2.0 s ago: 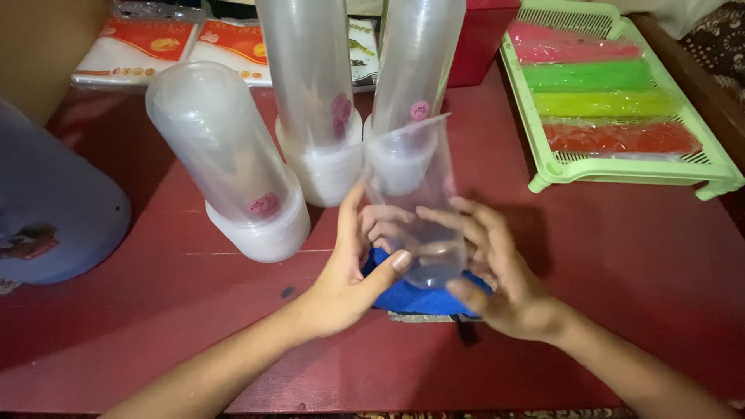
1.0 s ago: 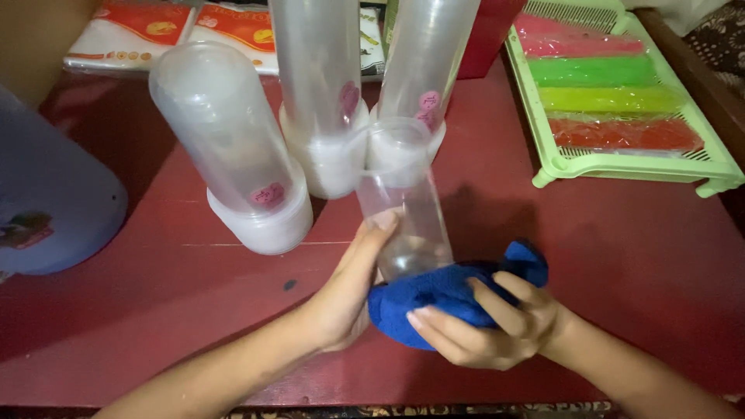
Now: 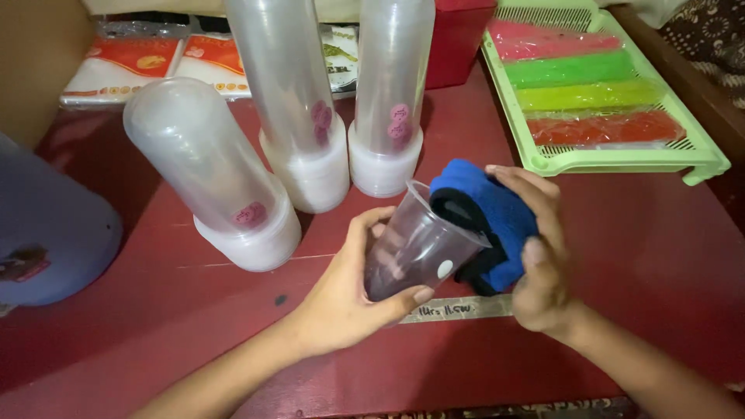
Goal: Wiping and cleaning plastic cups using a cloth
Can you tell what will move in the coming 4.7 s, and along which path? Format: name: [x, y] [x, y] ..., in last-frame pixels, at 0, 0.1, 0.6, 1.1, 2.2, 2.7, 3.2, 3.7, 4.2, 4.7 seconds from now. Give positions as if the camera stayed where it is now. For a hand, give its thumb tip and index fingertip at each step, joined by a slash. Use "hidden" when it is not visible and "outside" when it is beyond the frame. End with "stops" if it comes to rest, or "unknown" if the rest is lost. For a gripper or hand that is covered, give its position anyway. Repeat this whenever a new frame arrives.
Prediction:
blue cloth with black trim: [489, 221] [492, 215] [479, 253] [474, 277] [468, 271] [464, 265] [432, 310] stops
clear plastic cup with pink sticker: [419, 247] [412, 249] [394, 263] [399, 272] [392, 291] [353, 284] [387, 248] [414, 217] [419, 216] [415, 236]
left hand: [426, 292]/[397, 213] [413, 277]/[393, 218] [401, 278]/[403, 240] [410, 309]/[404, 214] [370, 235]/[410, 226] [319, 199]/[413, 230] [335, 207]/[365, 189] [364, 218]/[371, 186] [367, 218]/[382, 200] [400, 262]/[403, 211]
right hand: [538, 244]/[501, 178] [533, 249]/[515, 180] [503, 247]/[510, 188] [501, 298]/[496, 222] [478, 272]/[488, 211] [448, 244]/[440, 203] [423, 291]/[412, 215] [466, 253]/[423, 191] [450, 255]/[450, 178] [429, 295]/[461, 191]

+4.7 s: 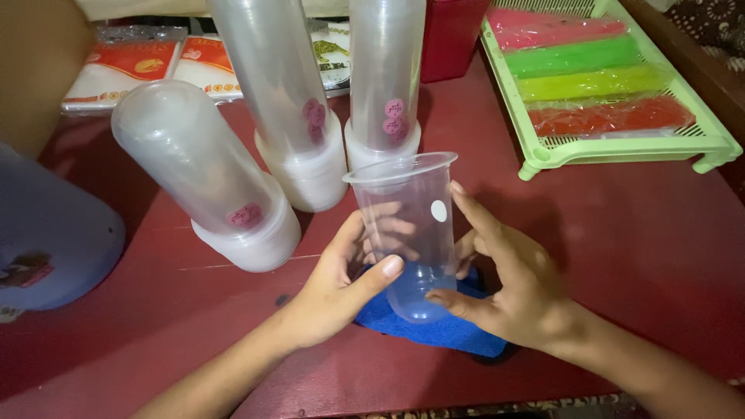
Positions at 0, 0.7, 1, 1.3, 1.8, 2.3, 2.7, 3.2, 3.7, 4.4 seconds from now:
clear plastic cup with pink sticker: [410, 237] [404, 227] [398, 211] [387, 218] [403, 198] [471, 163] [497, 142] [507, 152] [498, 147] [498, 147]
clear plastic cup with pink sticker: [192, 159] [192, 159] [192, 159] [192, 159] [192, 159] [192, 159] [192, 159] [192, 159] [192, 159] [215, 172]
left hand: [398, 263]/[401, 211] [397, 264]/[390, 203] [396, 267]/[374, 184] [404, 276]/[371, 186] [384, 249]/[363, 178] [413, 222]/[399, 163] [498, 204]/[460, 163] [500, 216]/[447, 166] [221, 243]/[46, 177] [270, 256]/[231, 187]
right hand: [429, 296]/[460, 190] [429, 298]/[457, 189] [427, 285]/[449, 203] [427, 267]/[436, 228] [455, 239]/[447, 174] [549, 167]/[507, 139] [531, 160]/[500, 132] [523, 159]/[504, 163] [360, 244]/[321, 221] [162, 199]/[186, 66]

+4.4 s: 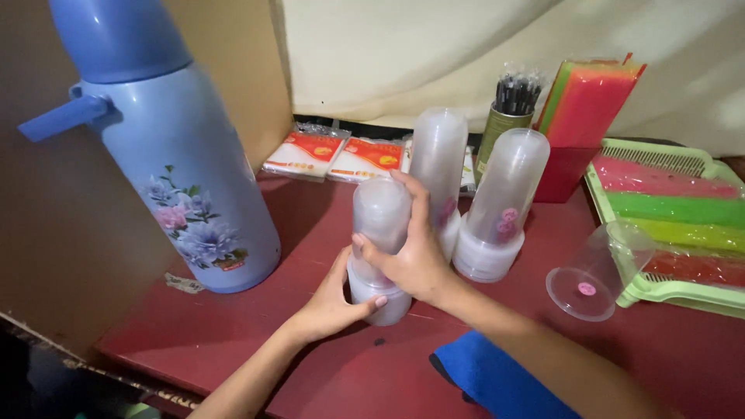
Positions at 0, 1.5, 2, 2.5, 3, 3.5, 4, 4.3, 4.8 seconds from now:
blue cloth with black trim: [495, 378] [543, 374] [537, 352] [529, 379] [521, 398] [513, 394] [546, 363] [534, 362] [500, 407]
clear plastic cup with pink sticker: [382, 230] [470, 284] [486, 347] [493, 362] [500, 348] [492, 345] [491, 353] [493, 359] [481, 363]
left hand: [386, 304]/[371, 244] [467, 261]/[486, 307] [485, 298]/[515, 325] [474, 307]/[511, 342] [497, 315]/[498, 329] [497, 317]/[493, 325] [500, 313]/[521, 322] [480, 306]/[529, 326] [472, 294]/[506, 332]
right hand: [354, 238]/[397, 167] [543, 388]/[524, 337] [534, 366]/[540, 328] [542, 415]/[527, 367] outside/[510, 382] [527, 412]/[506, 380] [538, 385]/[540, 340] [520, 389]/[528, 344] outside/[511, 404]

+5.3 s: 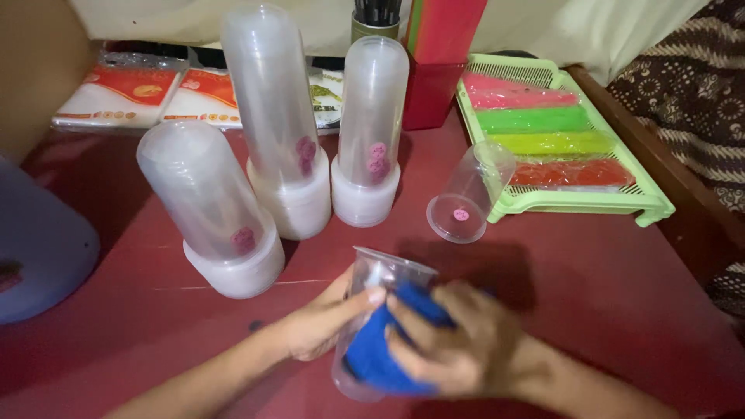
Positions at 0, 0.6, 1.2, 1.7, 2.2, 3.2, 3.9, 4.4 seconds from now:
blue cloth with black trim: [393, 343] [426, 324] [415, 302] [417, 269] [429, 275] [429, 274] [397, 327] [394, 324]
clear plastic cup with pink sticker: [378, 322] [380, 330] [374, 310] [377, 285] [381, 292] [377, 284] [371, 275] [379, 265]
left hand: [380, 296]/[395, 272] [366, 266]/[411, 276] [345, 243]/[393, 261] [354, 234]/[386, 251] [362, 240]/[374, 240] [354, 235]/[388, 251] [353, 234]/[389, 247] [374, 260]/[381, 241]
right hand: [407, 361]/[389, 339] [444, 374]/[420, 313] [418, 334]/[406, 296] [435, 317]/[410, 264] [441, 319]/[418, 272] [436, 318]/[414, 271] [413, 374]/[384, 325] [405, 365]/[381, 321]

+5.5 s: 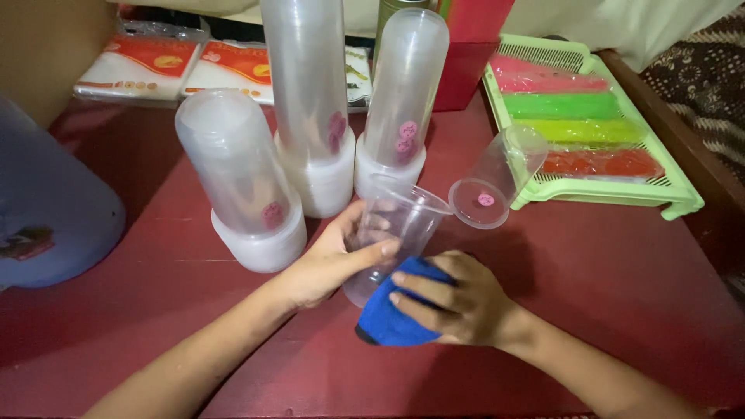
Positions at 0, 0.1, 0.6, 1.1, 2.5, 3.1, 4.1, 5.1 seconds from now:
blue cloth with black trim: [403, 305] [422, 283] [473, 267] [462, 275] [475, 267] [482, 262] [422, 309] [419, 301]
clear plastic cup with pink sticker: [392, 242] [394, 254] [410, 257] [405, 246] [409, 224] [413, 230] [382, 244] [356, 216]
left hand: [393, 248]/[395, 210] [397, 264]/[386, 221] [401, 252]/[401, 201] [431, 279]/[384, 204] [417, 263]/[379, 197] [411, 255]/[388, 209] [366, 205]/[385, 249] [338, 219]/[385, 228]
right hand: [402, 322]/[394, 300] [423, 325]/[427, 277] [495, 248]/[508, 219] [465, 283]/[470, 237] [478, 251]/[484, 216] [453, 267]/[466, 243] [402, 338]/[378, 320] [405, 334]/[390, 256]

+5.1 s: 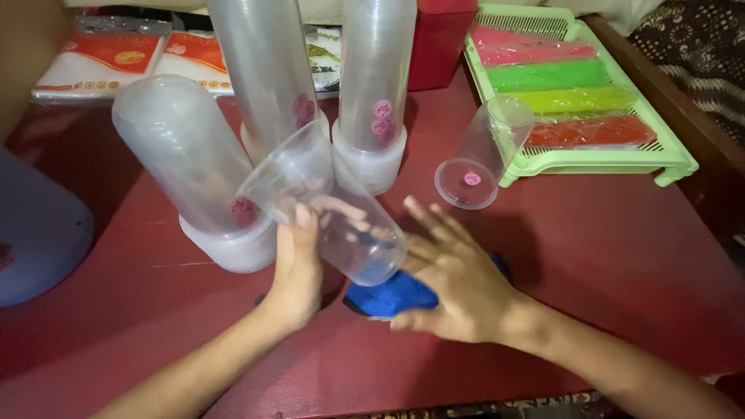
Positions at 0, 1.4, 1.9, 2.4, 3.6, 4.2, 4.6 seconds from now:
blue cloth with black trim: [402, 291] [440, 285] [441, 292] [439, 290] [420, 291] stops
clear plastic cup with pink sticker: [326, 207] [472, 166] [548, 63] [514, 84] [458, 136] stops
left hand: [304, 212]/[361, 218] [421, 291]/[411, 221] [422, 303]/[425, 246] [420, 298]/[421, 247] [316, 239]/[241, 148] [228, 252]/[137, 133] [240, 254]/[122, 136]
right hand: [390, 327]/[369, 246] [559, 135]/[568, 115] outside/[690, 5] outside [401, 150]/[405, 78] [112, 191]/[90, 97] [110, 168]/[134, 102]

